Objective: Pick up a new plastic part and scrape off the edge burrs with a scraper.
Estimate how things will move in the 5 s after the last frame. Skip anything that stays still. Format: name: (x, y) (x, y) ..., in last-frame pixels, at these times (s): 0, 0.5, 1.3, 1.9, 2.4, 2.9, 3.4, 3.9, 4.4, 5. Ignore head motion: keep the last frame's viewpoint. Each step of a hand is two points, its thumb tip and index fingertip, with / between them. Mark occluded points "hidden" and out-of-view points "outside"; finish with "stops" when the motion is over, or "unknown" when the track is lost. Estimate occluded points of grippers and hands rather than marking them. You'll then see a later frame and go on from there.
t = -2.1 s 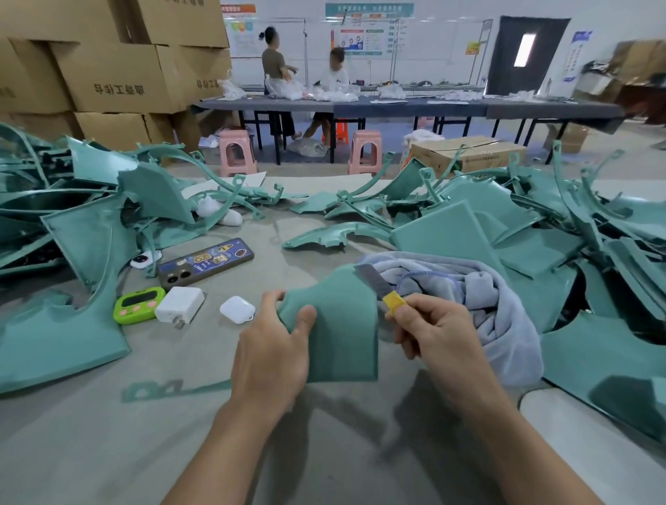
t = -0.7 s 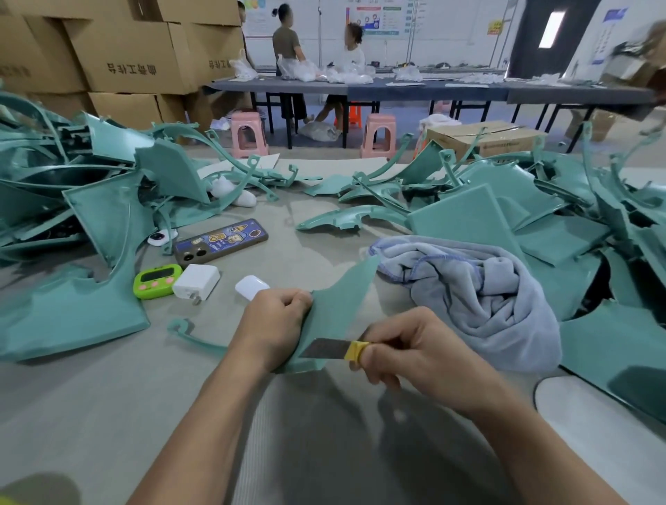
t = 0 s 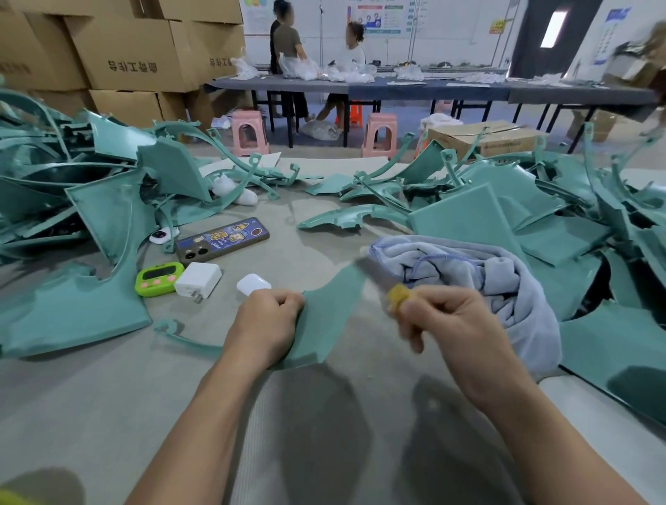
teal plastic part with curved arm: (323, 315) (337, 319) (405, 300) (350, 231) (393, 334) (376, 293) (362, 327) (366, 270) (348, 257) (352, 281)
yellow-handled scraper: (394, 294) (380, 301) (471, 245) (428, 264) (417, 288) (422, 272) (421, 281) (407, 276) (424, 270) (363, 314)
left hand: (294, 296)/(295, 320) (299, 288)/(306, 291) (388, 372)/(388, 309) (301, 266)/(301, 273) (326, 296)/(319, 309) (353, 297)/(351, 281) (344, 309)/(358, 293) (372, 333)/(354, 253) (326, 288)/(337, 282) (321, 309)/(332, 273)
right hand: (397, 308)/(393, 323) (378, 317)/(369, 325) (457, 261)/(438, 258) (428, 273)/(412, 281) (418, 305)/(402, 310) (415, 287)/(397, 290) (419, 300)/(405, 305) (403, 290)/(385, 288) (422, 286)/(403, 290) (372, 318)/(385, 347)

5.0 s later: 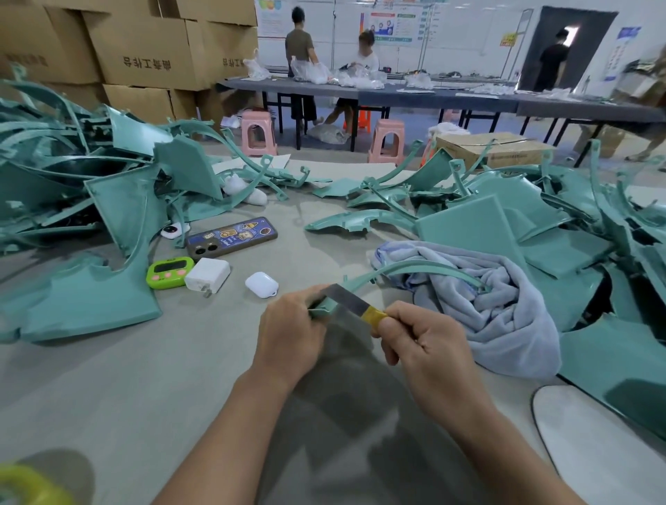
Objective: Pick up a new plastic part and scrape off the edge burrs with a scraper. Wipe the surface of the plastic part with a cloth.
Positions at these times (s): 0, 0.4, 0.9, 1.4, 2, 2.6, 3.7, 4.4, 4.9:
teal plastic part with curved arm: (359, 282) (357, 285) (357, 288) (343, 299) (354, 290) (355, 286) (352, 290) (341, 276) (308, 279)
yellow-handled scraper: (369, 313) (438, 282) (416, 284) (387, 301) (449, 283) (457, 279) (417, 290) (478, 269) (461, 273)
left hand: (328, 308)/(340, 273) (322, 307)/(339, 282) (318, 312)/(337, 287) (321, 314)/(341, 291) (317, 307)/(336, 285) (319, 307)/(339, 282) (320, 308)/(345, 286) (307, 300)/(326, 304) (298, 288)/(295, 285)
right hand: (378, 318)/(389, 346) (449, 287)/(442, 308) (426, 290)/(427, 313) (394, 307)/(407, 327) (451, 283)/(451, 310) (460, 280)/(463, 309) (419, 291)/(433, 321) (473, 273)/(470, 306) (454, 288)/(449, 314)

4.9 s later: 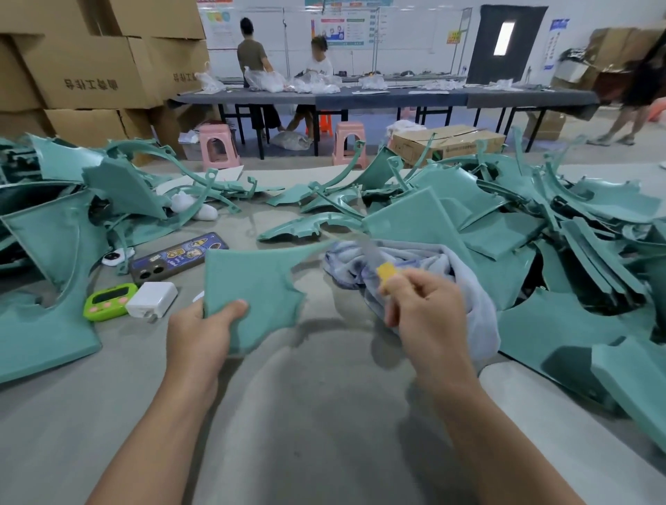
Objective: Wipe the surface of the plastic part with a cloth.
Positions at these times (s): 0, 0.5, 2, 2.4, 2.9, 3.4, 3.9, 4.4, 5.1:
teal plastic part with curved arm: (255, 292) (238, 275) (296, 286) (304, 280) (314, 281) (260, 272) (305, 316) (289, 311) (263, 301)
yellow-handled scraper: (384, 270) (332, 357) (332, 357) (332, 357) (332, 357) (332, 357) hidden hidden hidden
lavender-gray cloth: (427, 273) (393, 283) (399, 310) (393, 309) (370, 329) (402, 295) (365, 320) (384, 309) (380, 313)
left hand: (245, 302)/(241, 299) (210, 285)/(222, 271) (292, 339)/(305, 317) (275, 324)/(310, 273) (261, 323)/(306, 277) (235, 318)/(246, 299) (292, 308)/(300, 303) unknown
right hand: (392, 283)/(389, 310) (373, 264)/(386, 235) (334, 271)/(331, 281) (320, 280)/(321, 297) (340, 268)/(356, 289) (422, 249)/(431, 275) (338, 259)/(342, 277) (283, 308)/(275, 289) (301, 300)/(297, 307)

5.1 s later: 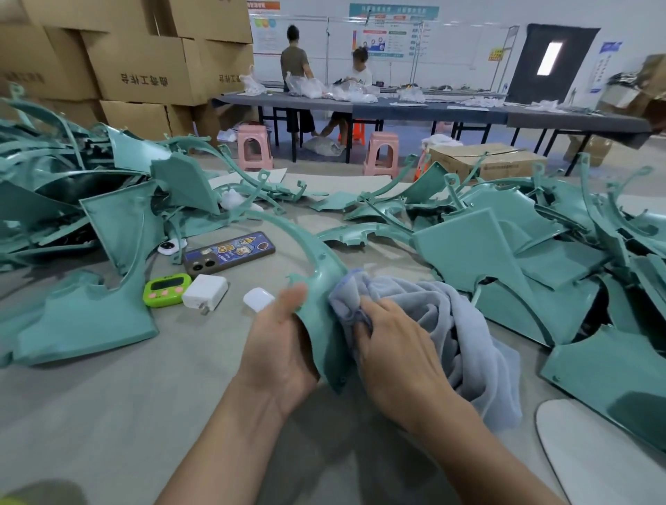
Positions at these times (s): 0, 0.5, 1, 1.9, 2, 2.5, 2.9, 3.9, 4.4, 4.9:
teal plastic part with curved arm: (323, 307) (311, 295) (330, 349) (336, 408) (328, 384) (319, 351) (352, 315) (324, 287) (323, 266) (346, 281)
lavender-gray cloth: (442, 333) (442, 334) (452, 337) (436, 355) (431, 349) (469, 346) (469, 346) (464, 344) (454, 336) (465, 343)
left hand: (315, 283)/(355, 282) (276, 280)/(327, 288) (326, 305)/(333, 318) (335, 359)/(333, 367) (322, 344)/(324, 352) (316, 305)/(318, 318) (330, 326)/(339, 310) (296, 290)/(299, 280) (328, 288)/(336, 287) (332, 293)/(339, 314)
right hand: (357, 309)/(351, 316) (349, 340)/(343, 344) (384, 301)/(391, 322) (411, 287)/(415, 303) (426, 281)/(425, 293) (343, 324)/(341, 285) (389, 290)/(376, 308) (394, 292)/(385, 298) (386, 294)/(377, 282) (357, 314)/(365, 296)

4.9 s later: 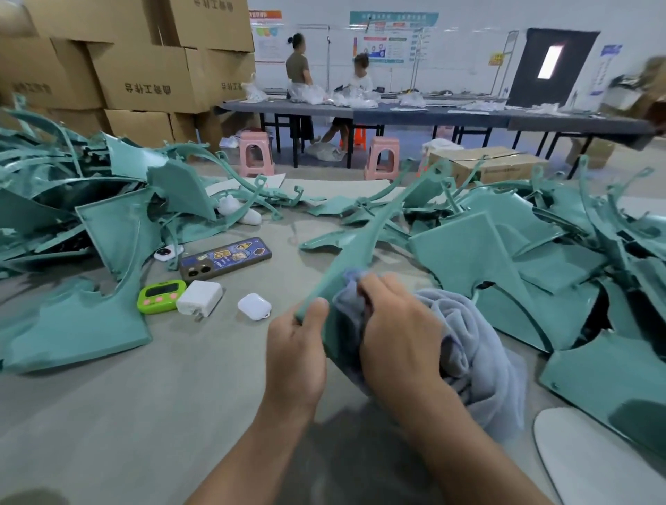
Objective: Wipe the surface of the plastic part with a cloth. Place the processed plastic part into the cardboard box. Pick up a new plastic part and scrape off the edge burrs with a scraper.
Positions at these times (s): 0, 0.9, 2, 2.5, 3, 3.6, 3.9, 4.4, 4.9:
teal plastic part with curved arm: (335, 286) (373, 294) (372, 320) (495, 293) hidden hidden hidden hidden hidden
lavender-gray cloth: (458, 349) (426, 374) stops
left hand: (323, 299)/(332, 320) (342, 304)/(322, 268) (330, 324)/(323, 285) (410, 256)/(436, 235) outside unknown
right hand: (350, 320)/(357, 301) (380, 328)/(371, 306) (390, 311)/(383, 310) (502, 312)/(472, 282) unknown

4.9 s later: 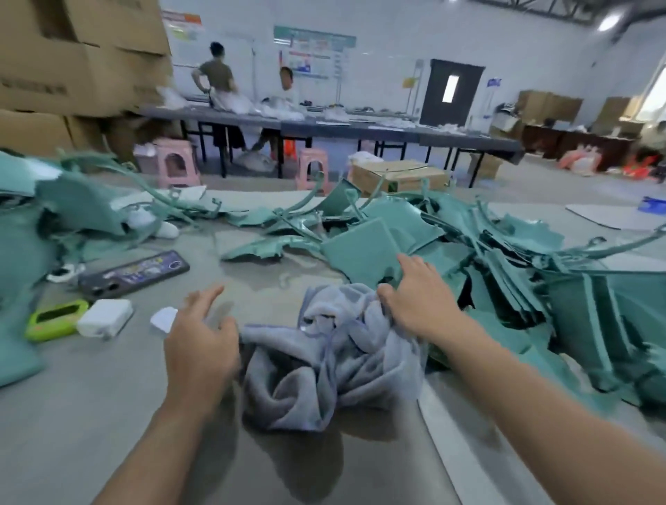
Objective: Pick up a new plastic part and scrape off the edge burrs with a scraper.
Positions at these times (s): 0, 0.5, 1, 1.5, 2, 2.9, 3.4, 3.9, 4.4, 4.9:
yellow-handled scraper: hidden hidden hidden hidden (313, 367) (320, 369) (323, 321) (302, 300) (325, 284) (275, 299)
lavender-gray cloth: (333, 354) (333, 354) (333, 354) (353, 337) (349, 327) (378, 313) stops
teal plastic part with curved arm: (364, 250) (353, 242) (261, 291) (206, 294) (248, 292) (238, 300) (243, 319) (245, 313) (234, 310) (228, 312)
left hand: (226, 320)/(224, 287) (219, 314)/(211, 280) (231, 316)/(236, 280) (201, 308)/(197, 305) (237, 311)/(239, 313) (204, 337)/(230, 289) (226, 344)/(236, 301) (211, 344)/(231, 299) (218, 330)/(228, 298) (222, 322)/(230, 290)
right hand: (382, 284)/(399, 260) (384, 253)/(371, 242) (297, 278)/(281, 267) (292, 349)/(274, 349) (334, 292)/(316, 280) (328, 362)/(340, 360) (326, 324)/(332, 325) (303, 309)/(309, 319) (326, 288)/(328, 304) (280, 311)/(286, 322)

